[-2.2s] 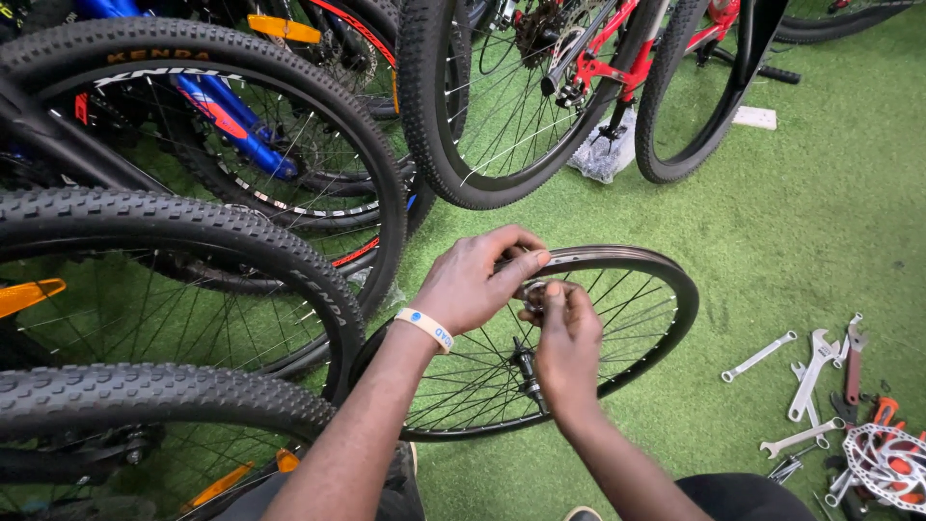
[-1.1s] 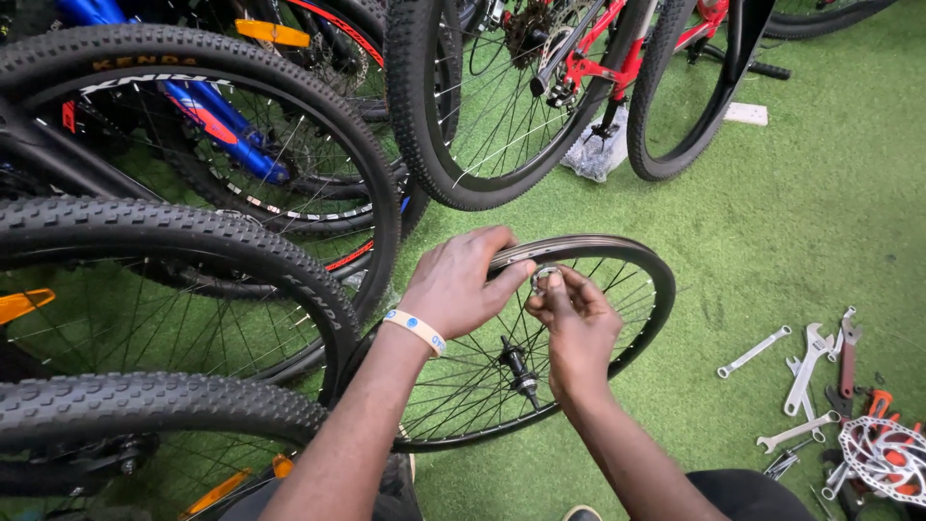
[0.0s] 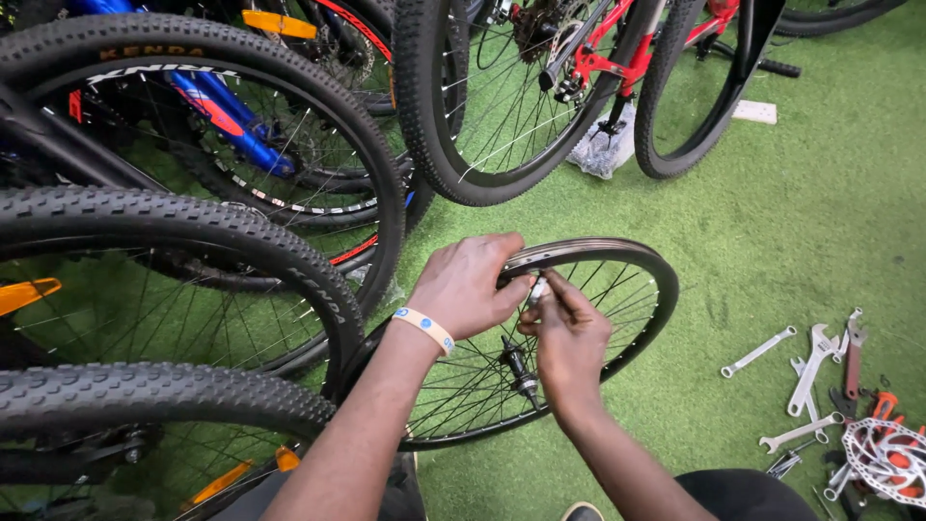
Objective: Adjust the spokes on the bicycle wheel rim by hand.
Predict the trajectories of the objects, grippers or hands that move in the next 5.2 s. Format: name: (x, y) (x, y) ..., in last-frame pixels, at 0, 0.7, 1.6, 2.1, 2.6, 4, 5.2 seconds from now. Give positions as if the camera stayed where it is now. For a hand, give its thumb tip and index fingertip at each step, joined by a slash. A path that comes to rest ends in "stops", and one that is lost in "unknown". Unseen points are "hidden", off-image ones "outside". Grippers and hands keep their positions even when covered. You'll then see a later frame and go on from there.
left hand: (529, 280)/(509, 271) (537, 290)/(514, 277) (536, 282)/(516, 271) (524, 288)/(516, 274) (525, 284)/(524, 271) (518, 284)/(520, 272) (526, 295)/(540, 260)
right hand: (545, 296)/(542, 273) (564, 286)/(560, 271) (553, 289)/(559, 265) (537, 295)/(559, 267) (549, 289)/(550, 270) (546, 296)/(551, 280) (520, 307)/(543, 272)

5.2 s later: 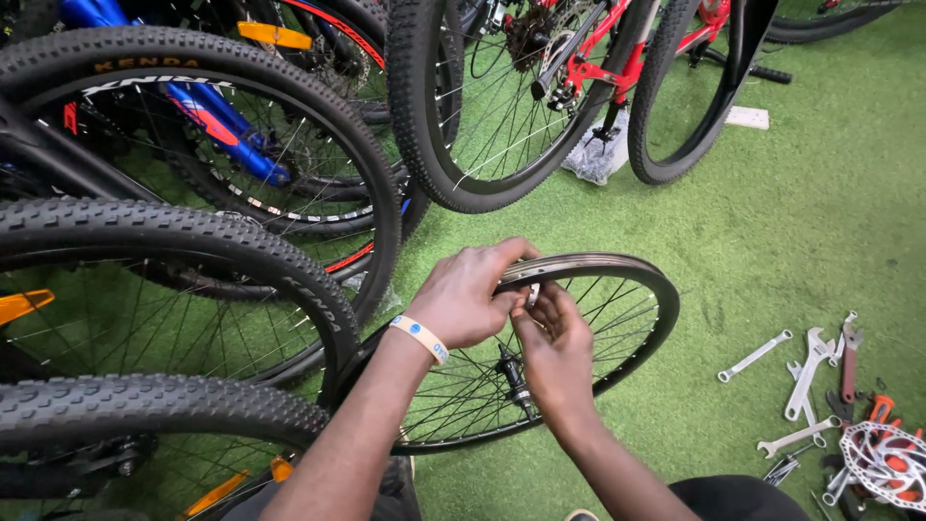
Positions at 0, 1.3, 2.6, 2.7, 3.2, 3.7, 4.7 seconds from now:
left hand: (517, 303)/(531, 267) (518, 302)/(526, 265) (526, 301)/(544, 260) (526, 300)/(540, 262) (519, 301)/(557, 256) (532, 297)/(540, 265) (515, 308)/(541, 278)
right hand: (511, 315)/(535, 280) (522, 305)/(535, 276) (532, 297)/(538, 279) (542, 298)/(517, 292) (556, 290)/(523, 298) (545, 294)/(520, 284) (534, 300)/(526, 289)

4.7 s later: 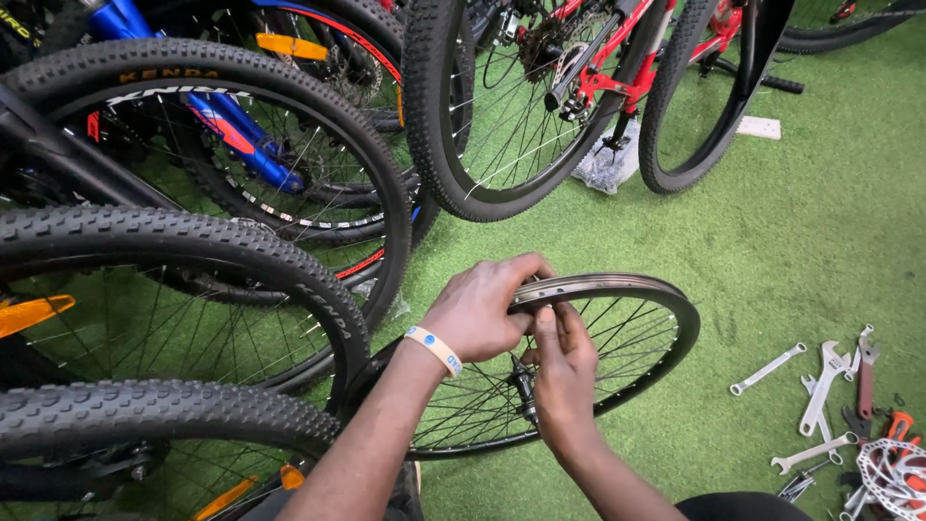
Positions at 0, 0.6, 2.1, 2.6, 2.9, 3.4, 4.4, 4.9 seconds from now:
black tireless spoked bicycle wheel: (521, 368) (521, 368) (520, 368) (522, 368) (520, 369) (523, 371) (532, 372) (545, 356)
left hand: (521, 317)/(547, 288) (536, 318)/(541, 281) (545, 307)/(525, 287) (548, 310)/(521, 296) (551, 311)/(534, 284) (540, 314)/(556, 283) (552, 328)/(566, 294) (539, 312)/(542, 288)
right hand: (541, 309)/(533, 298) (555, 309)/(526, 302) (560, 316)/(558, 297) (543, 327)/(567, 296) (558, 325)/(563, 300) (566, 313)/(536, 305) (567, 312)/(541, 312) (556, 307)/(539, 306)

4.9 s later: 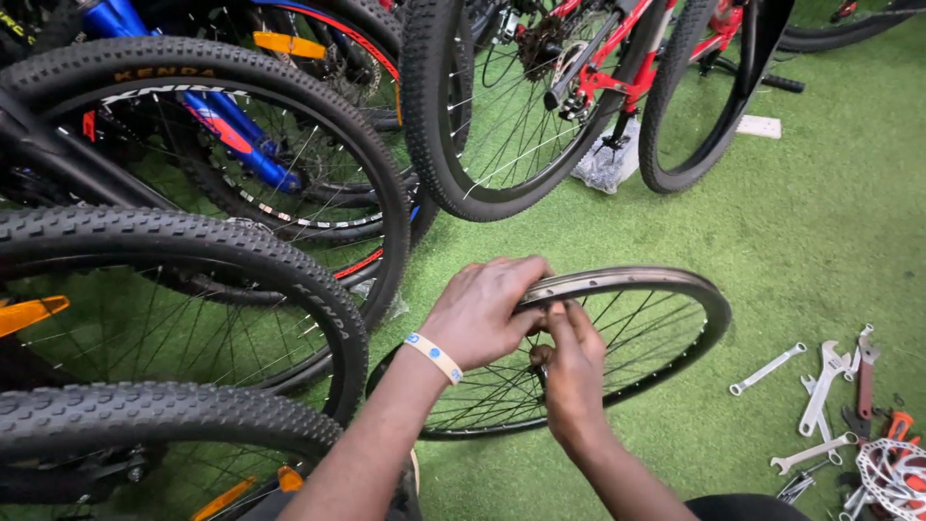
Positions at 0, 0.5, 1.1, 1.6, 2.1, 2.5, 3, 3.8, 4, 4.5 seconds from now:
small round silver spoke wrench: (553, 308) (531, 309) (533, 306) (550, 302) (557, 309) (557, 280) stops
left hand: (536, 311)/(539, 287) (525, 321)/(529, 285) (521, 312)/(527, 287) (505, 305)/(507, 271) (520, 292)/(503, 277) (521, 287)/(512, 271) (527, 285)/(512, 274) stops
right hand: (553, 306)/(535, 305) (522, 314)/(515, 305) (529, 318)/(539, 311) (555, 306)/(550, 307) (576, 299)/(563, 300) (551, 291)/(561, 287) (540, 291)/(554, 288) (539, 299)/(555, 293) (557, 297)/(563, 286) (555, 297)/(561, 283)

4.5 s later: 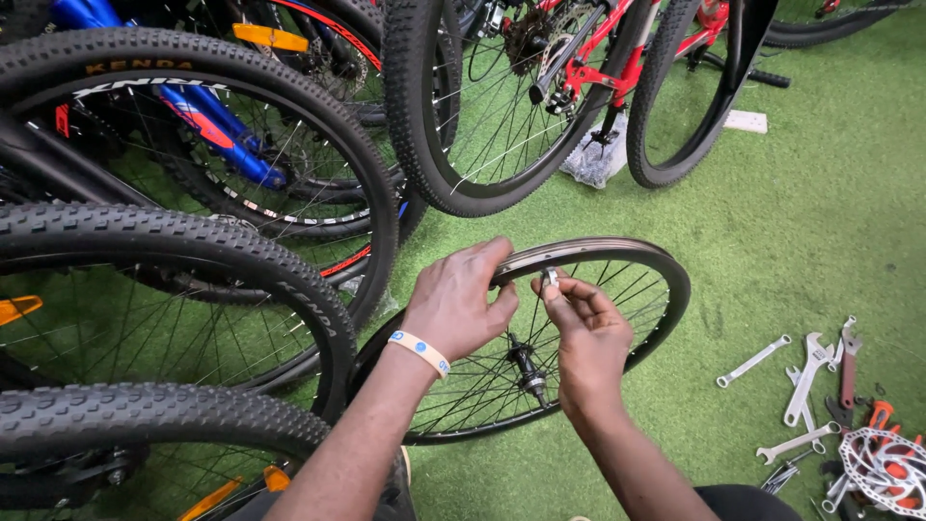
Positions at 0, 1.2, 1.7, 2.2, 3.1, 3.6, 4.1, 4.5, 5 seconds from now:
small round silver spoke wrench: (550, 278) (544, 282) (542, 282) (539, 291) (546, 304) (536, 300) (553, 301) (544, 300) (540, 302)
left hand: (511, 285)/(502, 275) (511, 287)/(501, 278) (508, 288)/(498, 281) (518, 292)/(523, 268) (528, 307)/(546, 255) (515, 303)/(536, 266) (536, 303)/(560, 259) (524, 298)/(541, 265) (532, 307)/(535, 267)
right hand: (546, 293)/(552, 279) (533, 304)/(544, 291) (539, 296)/(545, 279) (539, 300)/(547, 277) (551, 302)/(536, 287) (523, 308)/(544, 286) (553, 296)/(538, 297) (529, 302)/(544, 282) (545, 302)/(539, 282)

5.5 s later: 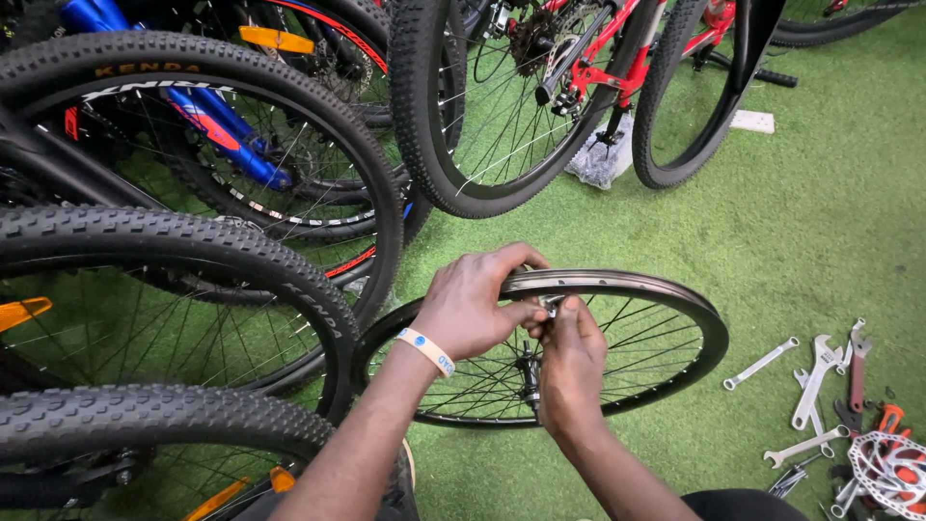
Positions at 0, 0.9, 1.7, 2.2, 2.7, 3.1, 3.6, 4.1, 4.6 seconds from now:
left hand: (543, 313)/(541, 275) (544, 314)/(542, 281) (522, 309)/(536, 277) (548, 310)/(547, 277) (538, 302)/(527, 279) (530, 313)/(537, 278) (537, 300)/(529, 272) stops
right hand: (574, 300)/(540, 308) (563, 311)/(543, 310) (530, 319)/(531, 291) (547, 306)/(523, 310) (551, 316)/(531, 321) (519, 324)/(521, 324) (516, 317)/(524, 287) (527, 319)/(527, 289) (529, 315)/(519, 296)

